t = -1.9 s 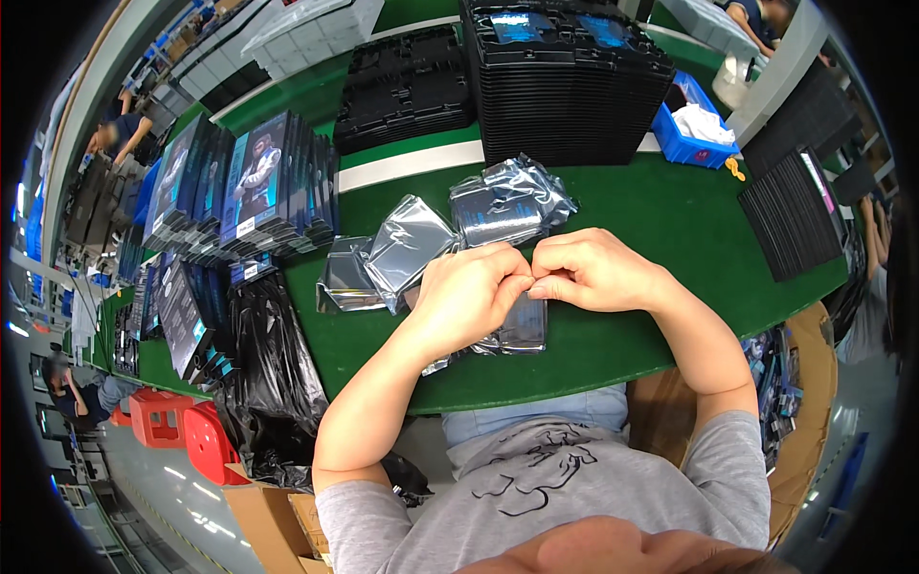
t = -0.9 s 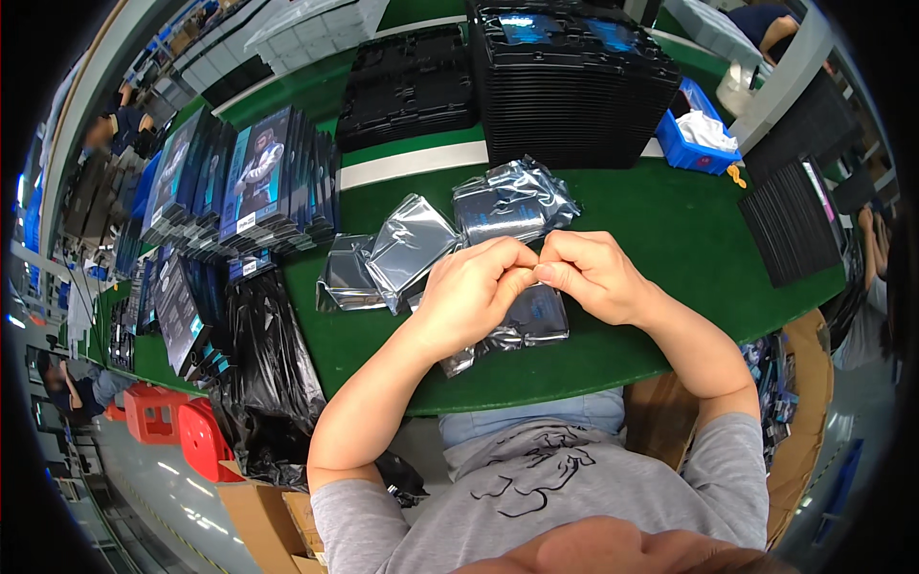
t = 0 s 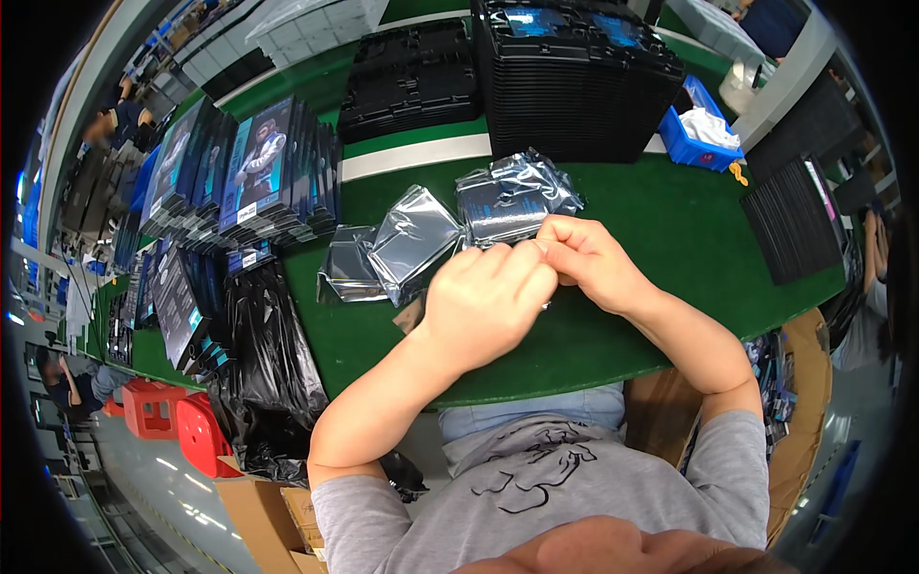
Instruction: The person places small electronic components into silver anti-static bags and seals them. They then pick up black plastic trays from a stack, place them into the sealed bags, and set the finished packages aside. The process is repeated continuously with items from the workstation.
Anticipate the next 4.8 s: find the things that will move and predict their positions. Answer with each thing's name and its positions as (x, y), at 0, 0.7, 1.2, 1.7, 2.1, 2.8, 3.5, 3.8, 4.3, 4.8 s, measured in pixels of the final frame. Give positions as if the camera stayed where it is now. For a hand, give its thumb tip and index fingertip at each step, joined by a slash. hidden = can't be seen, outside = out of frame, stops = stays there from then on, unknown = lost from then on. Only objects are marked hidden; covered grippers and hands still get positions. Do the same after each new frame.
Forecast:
silver anti-static bag: (543, 298) (549, 263) (525, 301) (511, 307) (484, 266) (508, 268) (526, 280) (522, 291) stops
left hand: (535, 272)/(529, 278) (532, 268)/(533, 270) (526, 254)/(519, 246) (521, 243)/(513, 251) (467, 201)/(460, 209) (493, 226)/(486, 224) (521, 262)/(547, 237) (525, 270)/(538, 252) (526, 270)/(526, 257) (522, 271)/(517, 266)
right hand: (530, 244)/(544, 264) (530, 220)/(544, 242) (529, 261)/(530, 265) (536, 293)/(571, 287) (544, 289)/(565, 278) (542, 242)/(539, 240) (547, 249)/(548, 258) (543, 258)/(543, 267) (546, 256)/(546, 265) (547, 253)/(549, 254)

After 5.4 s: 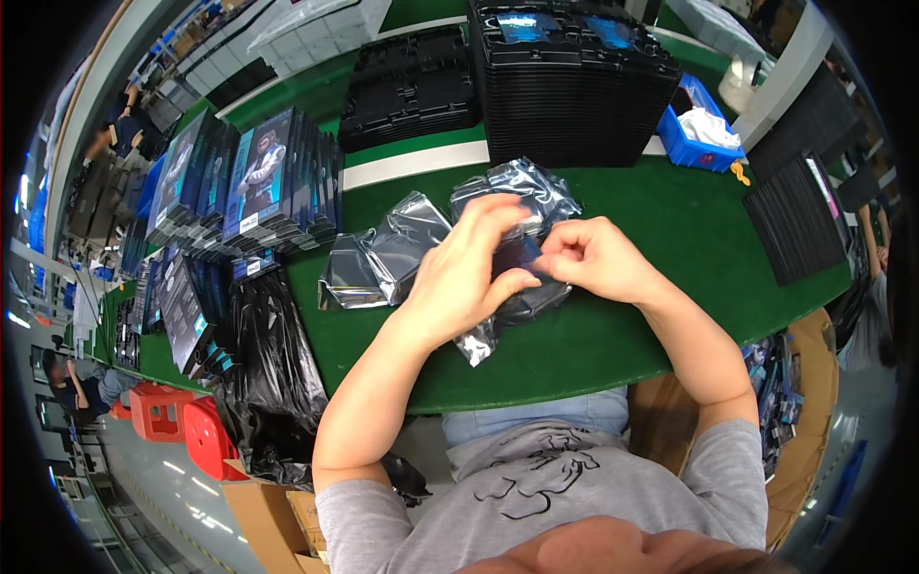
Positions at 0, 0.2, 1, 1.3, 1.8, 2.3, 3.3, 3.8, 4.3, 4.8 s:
silver anti-static bag: (517, 280) (523, 259) (517, 247) (519, 244) (502, 232) (516, 269) (516, 288) (495, 250) (420, 231) (437, 214)
silver anti-static bag: (513, 188) (513, 188) (513, 188) (513, 188) (513, 188) (513, 188) (513, 188) (513, 188) (490, 214) (561, 151)
black and blue solid-state drive: hidden hidden (533, 233) (532, 224) (514, 211) (548, 233) outside outside hidden hidden
left hand: (526, 280)/(515, 212) (522, 283)/(503, 195) (514, 269)/(508, 220) (528, 266)/(518, 217) (506, 246)/(493, 205) (510, 294)/(506, 224) (510, 291)/(505, 234) (467, 243)/(464, 195) (395, 223)/(394, 188) (443, 239)/(435, 218)
right hand: (539, 263)/(545, 267) (561, 230)/(564, 237) (571, 273)/(570, 244) (566, 233)/(575, 225) (570, 209)/(564, 221) (568, 228)/(573, 233) outside outside (543, 254)/(529, 207) (613, 142)/(620, 150)

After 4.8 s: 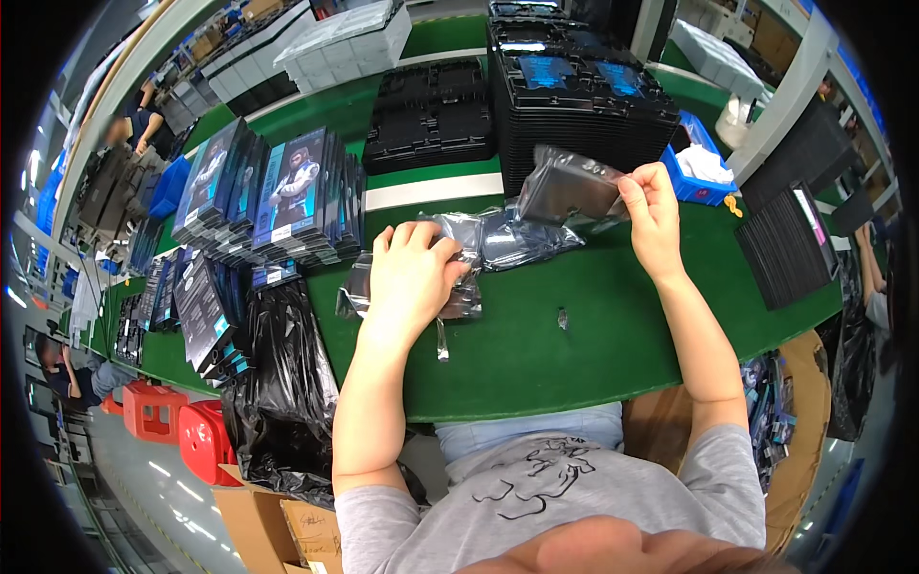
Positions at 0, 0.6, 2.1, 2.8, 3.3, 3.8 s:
silver anti-static bag: (572, 189) (503, 274) (509, 339) (504, 333) (509, 334) (482, 301)
left hand: (460, 261)/(454, 242) (480, 235)/(482, 224) (524, 297)/(519, 293) (522, 288)/(521, 292) (525, 292)/(524, 295) (484, 239)/(480, 246)
right hand: (616, 180)/(621, 187) (556, 244)/(554, 236) (535, 310)/(544, 300) (534, 302)/(551, 294) (537, 305)/(551, 298) (548, 340)/(580, 329)

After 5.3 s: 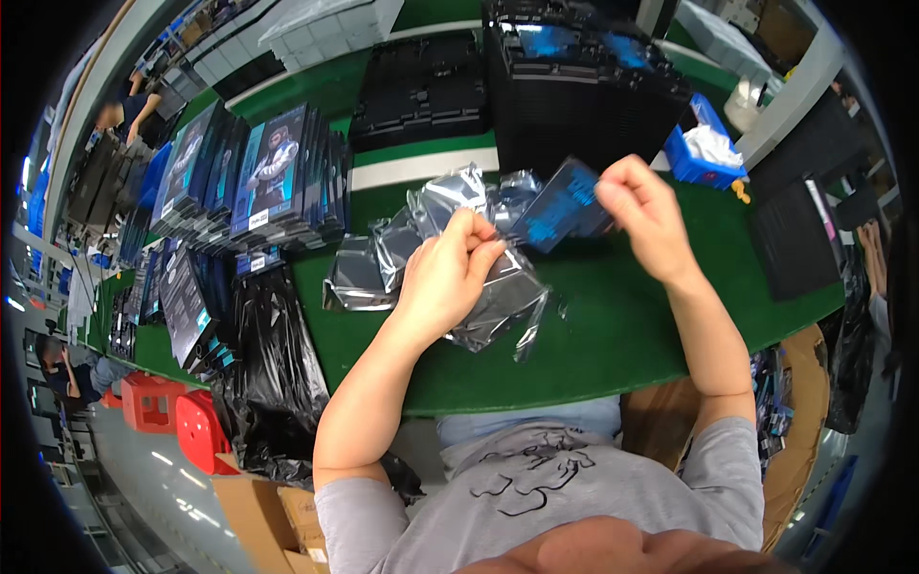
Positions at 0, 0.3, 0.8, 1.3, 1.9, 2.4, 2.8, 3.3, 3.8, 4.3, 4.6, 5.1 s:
silver anti-static bag: (449, 199) (449, 199) (449, 199) (449, 199) (449, 199) (449, 199) (449, 199) (449, 199) (414, 211) (400, 218) (434, 216) (434, 216)
silver anti-static bag: (495, 297) (502, 300) (517, 302) (518, 306) (518, 300) (508, 293) (419, 237) (449, 337) stops
silver anti-static bag: (513, 194) (513, 194) (513, 194) (513, 194) (513, 194) (513, 194) (513, 194) (513, 194) (571, 178) (568, 212) (607, 200) (607, 200)
silver anti-static bag: hidden hidden hidden hidden hidden hidden (489, 265) (489, 265) (489, 265) (489, 265) (505, 222) (498, 199)
black and blue solid-state drive: (560, 207) outside outside hidden hidden hidden hidden hidden hidden hidden hidden hidden
black plastic tray: (419, 80) (419, 80) (419, 80) (399, 84) (388, 63) outside (577, 38) (591, 46) stops
left hand: (500, 246)/(487, 239) (496, 247)/(485, 243) (511, 252)/(499, 247) (512, 248)/(499, 241) (516, 247)/(502, 241) (509, 243)/(496, 232) (387, 190)/(374, 182) (400, 195)/(390, 170) (500, 295)/(505, 236) (484, 276)/(479, 224) (480, 265)/(465, 214) (489, 217)/(478, 184)
right hand: (592, 190)/(596, 199) outside outside (423, 103)/(431, 85) (443, 82)/(431, 59) (611, 38)/(606, 9) (653, 89)/(641, 59) (573, 185)/(584, 153) (617, 147)/(616, 162) (575, 220)/(565, 190) (550, 237)/(547, 218) (577, 201)/(566, 208)

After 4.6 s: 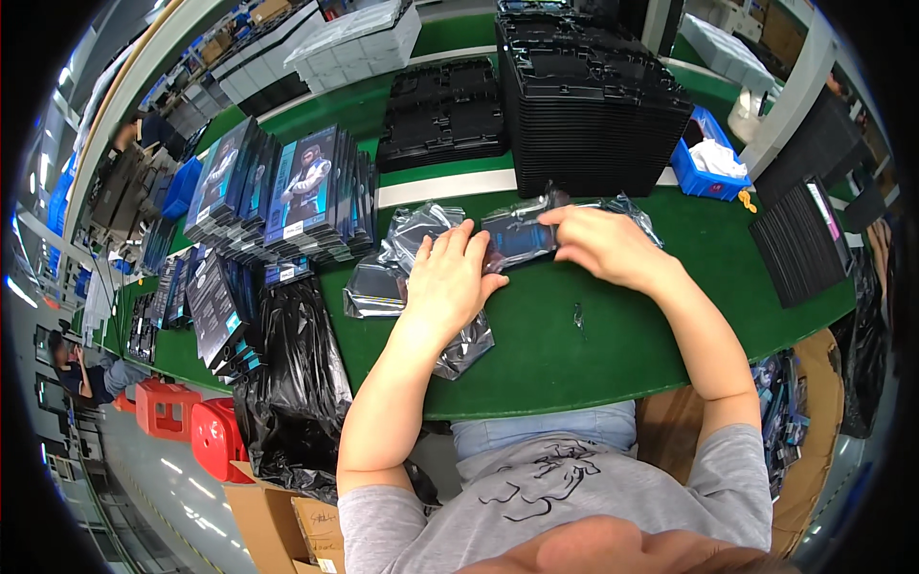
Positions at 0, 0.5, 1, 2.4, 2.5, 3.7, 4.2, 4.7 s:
silver anti-static bag: (520, 234) (513, 211) (408, 201) (577, 284) (590, 284) (555, 328) (530, 347) (525, 353)
left hand: (497, 280)/(483, 232) (505, 233)/(495, 203) (377, 202)/(373, 187) (538, 254)/(533, 238) (544, 241)/(539, 234) (585, 276)/(575, 275) (582, 296)/(580, 291) (594, 282)/(592, 284)
right hand: (563, 252)/(560, 234) (586, 216)/(576, 223) (562, 314)/(562, 307) (566, 249)/(555, 233) (569, 251)/(565, 237) (588, 279)/(604, 280) (586, 304)/(604, 297) (592, 293)/(619, 298)

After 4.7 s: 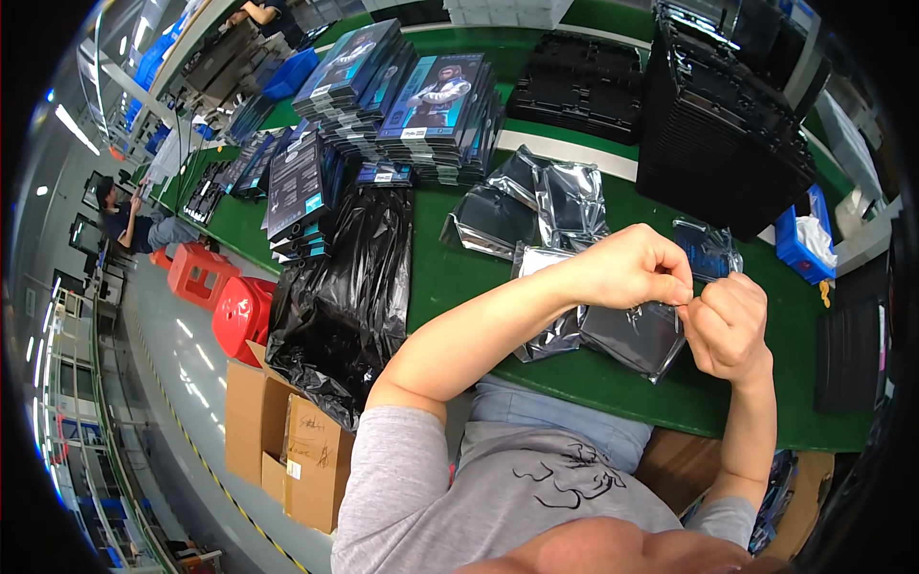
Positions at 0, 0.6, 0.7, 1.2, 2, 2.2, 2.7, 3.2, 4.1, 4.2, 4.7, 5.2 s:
silver anti-static bag: (632, 330) (634, 249) (637, 249) (617, 222) (628, 244) (641, 250) (635, 255) (627, 250) (629, 259) (631, 258) (632, 261) (607, 188)
black and blue solid-state drive: hidden hidden hidden (616, 222) (627, 244) (646, 250) (672, 243) (785, 150) (777, 122) (776, 119) stops
left hand: (682, 298)/(679, 299) (653, 193)/(646, 204) (641, 178)/(634, 188) (608, 155)/(602, 163) (635, 208)/(626, 199) (649, 229)/(641, 217) (648, 226)/(637, 212) (639, 210)/(627, 201) (648, 222)/(636, 213) (649, 222)/(637, 214) (650, 223)/(638, 215) (582, 127)/(577, 126)
right hand: (678, 307)/(701, 323) (676, 299)/(698, 302) (669, 310)/(693, 303) (687, 256)/(683, 261) (682, 251)/(682, 241) (667, 257)/(671, 252) (692, 237)/(693, 239) (805, 132)/(809, 124) (762, 73)/(781, 77) (773, 93)/(782, 95) (777, 129)/(778, 123) (739, 226)/(753, 225)

